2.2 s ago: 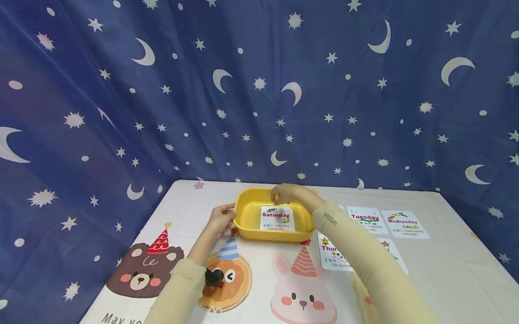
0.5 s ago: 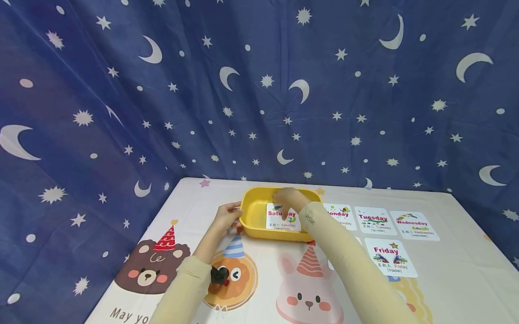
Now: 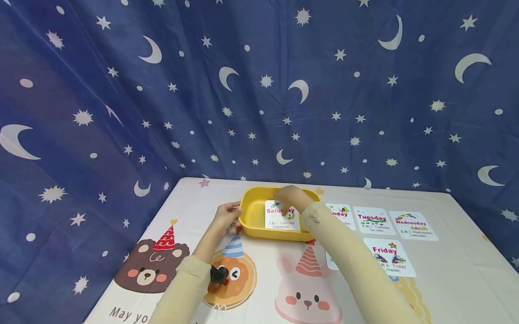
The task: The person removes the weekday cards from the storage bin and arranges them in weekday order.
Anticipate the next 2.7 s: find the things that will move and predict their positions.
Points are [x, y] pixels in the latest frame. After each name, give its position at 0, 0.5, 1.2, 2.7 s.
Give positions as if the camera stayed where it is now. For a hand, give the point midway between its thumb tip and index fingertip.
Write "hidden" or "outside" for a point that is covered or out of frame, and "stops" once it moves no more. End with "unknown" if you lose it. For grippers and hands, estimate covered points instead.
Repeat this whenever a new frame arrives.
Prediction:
Saturday card: [282, 215] [282, 215] [283, 215] [314, 223]
right hand: [278, 207] [281, 206] [285, 207] [319, 216]

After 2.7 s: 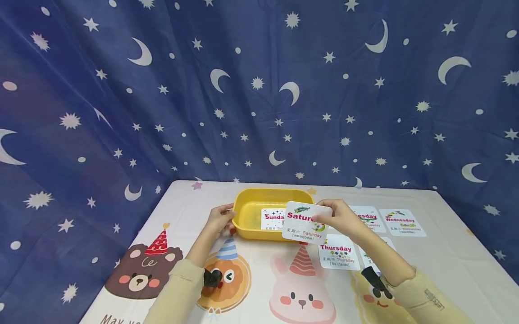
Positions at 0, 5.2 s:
Saturday card: [307, 222] [424, 257]
right hand: [311, 216] [437, 238]

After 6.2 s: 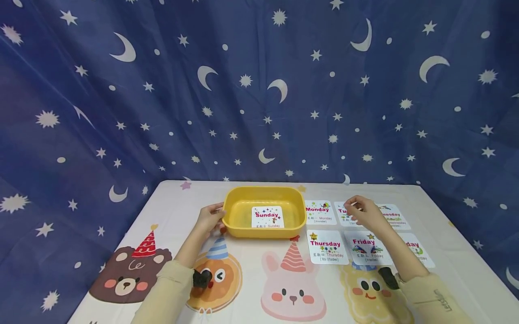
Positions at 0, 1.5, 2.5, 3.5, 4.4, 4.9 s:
right hand: [344, 206] [272, 187] [261, 209] [264, 209] [266, 207] [270, 206]

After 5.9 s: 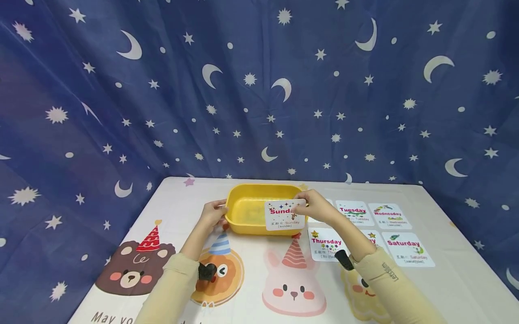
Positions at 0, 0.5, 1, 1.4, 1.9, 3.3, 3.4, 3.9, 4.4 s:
Sunday card: [285, 214] [305, 227] [318, 236] [333, 253] [336, 270] [339, 289] stops
right hand: [291, 208] [311, 222] [326, 226] [338, 239] [341, 252] [343, 274] stops

